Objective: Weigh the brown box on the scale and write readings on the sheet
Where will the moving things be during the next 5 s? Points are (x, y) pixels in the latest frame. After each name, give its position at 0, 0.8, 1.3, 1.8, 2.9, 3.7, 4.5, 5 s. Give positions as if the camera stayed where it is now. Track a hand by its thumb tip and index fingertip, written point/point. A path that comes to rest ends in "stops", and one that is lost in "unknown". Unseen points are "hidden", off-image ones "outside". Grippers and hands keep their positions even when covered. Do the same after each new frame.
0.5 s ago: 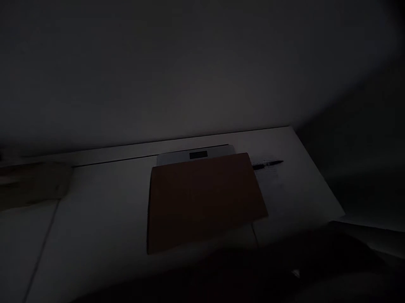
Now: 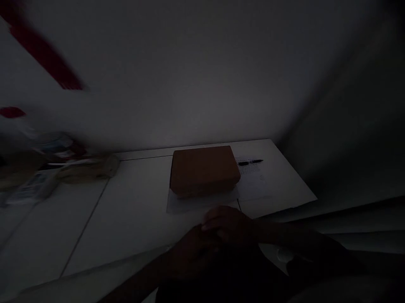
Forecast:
brown cardboard box: (204, 171) (204, 170) (203, 172) (170, 172) (96, 211) (96, 214) (187, 185) (187, 185)

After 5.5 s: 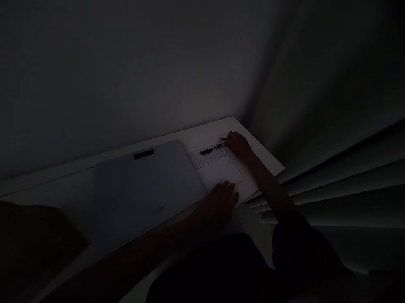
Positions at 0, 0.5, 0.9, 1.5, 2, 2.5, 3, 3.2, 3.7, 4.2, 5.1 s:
black pen: (214, 148) (214, 148) (219, 136) (241, 142) (235, 146) stops
right hand: (223, 144)/(219, 138) (224, 146)/(221, 144) (227, 138)/(227, 136) (225, 140)/(226, 146) (219, 153)/(225, 155) (218, 151)/(225, 155) (217, 151)/(224, 156) (218, 151)/(225, 155) (219, 150)/(225, 155) stops

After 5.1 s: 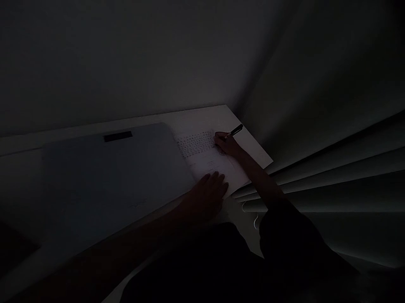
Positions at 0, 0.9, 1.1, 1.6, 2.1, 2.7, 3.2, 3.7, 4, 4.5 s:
black pen: (229, 135) (234, 131) (235, 134) (211, 133) (204, 135) (200, 138) stops
left hand: (222, 198)/(227, 184) (221, 198)/(226, 184) (221, 198)/(226, 184) (221, 199)/(227, 184) (221, 199)/(226, 184) (221, 199)/(226, 184) (221, 199)/(226, 184) (221, 199)/(225, 185) (222, 199)/(226, 185) (222, 212)/(228, 198)
right hand: (213, 137)/(218, 144) (216, 131)/(220, 139) (216, 129)/(220, 133) (216, 133)/(216, 126) (214, 133)/(213, 130) (209, 139)/(213, 139) (212, 134)/(210, 134) (208, 139)/(205, 138) (208, 141)/(205, 140) (206, 142)/(204, 141)

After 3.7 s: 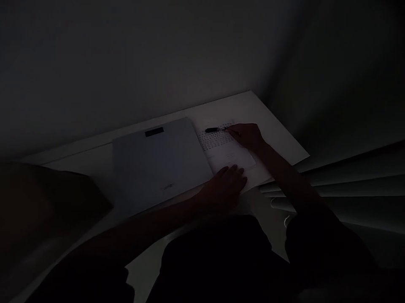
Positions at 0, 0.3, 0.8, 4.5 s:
brown cardboard box: (44, 215) (44, 215) (44, 215) outside
left hand: (239, 193)/(245, 179) (240, 193)/(245, 179) (237, 206)/(245, 193) unknown
right hand: (228, 131)/(226, 129) (227, 132)/(226, 131) (226, 134)/(225, 132) (10, 211)/(40, 174)

